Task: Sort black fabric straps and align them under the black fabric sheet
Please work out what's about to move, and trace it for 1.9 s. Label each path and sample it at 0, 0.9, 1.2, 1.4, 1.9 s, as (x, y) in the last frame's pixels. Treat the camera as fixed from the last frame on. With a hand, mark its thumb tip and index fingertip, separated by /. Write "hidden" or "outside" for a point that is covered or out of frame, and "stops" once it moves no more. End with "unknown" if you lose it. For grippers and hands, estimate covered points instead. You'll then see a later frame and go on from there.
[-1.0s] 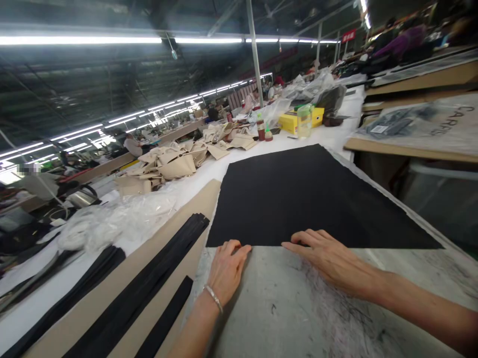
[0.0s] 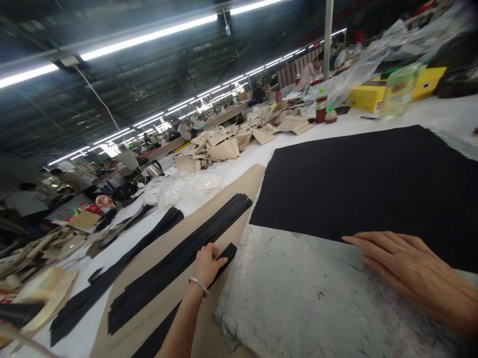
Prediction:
black fabric strap: (167, 327) (138, 353) (139, 350) (144, 351) (180, 340)
left hand: (222, 258)/(217, 252) (217, 257)/(211, 255) (216, 248)/(212, 254) (229, 254)/(226, 260) (284, 292)/(276, 287)
right hand: (363, 261)/(344, 245) (339, 276)/(326, 265) (333, 276)/(320, 262) (313, 273)/(302, 256) (282, 278)/(287, 287)

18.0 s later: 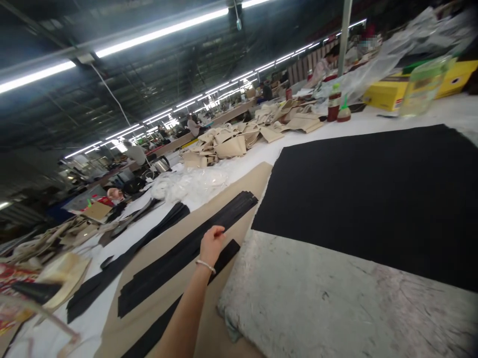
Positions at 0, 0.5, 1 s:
black fabric strap: (164, 322) (157, 329) (146, 338)
left hand: (227, 234)/(226, 231) (226, 252)/(219, 256) (223, 257)/(220, 260)

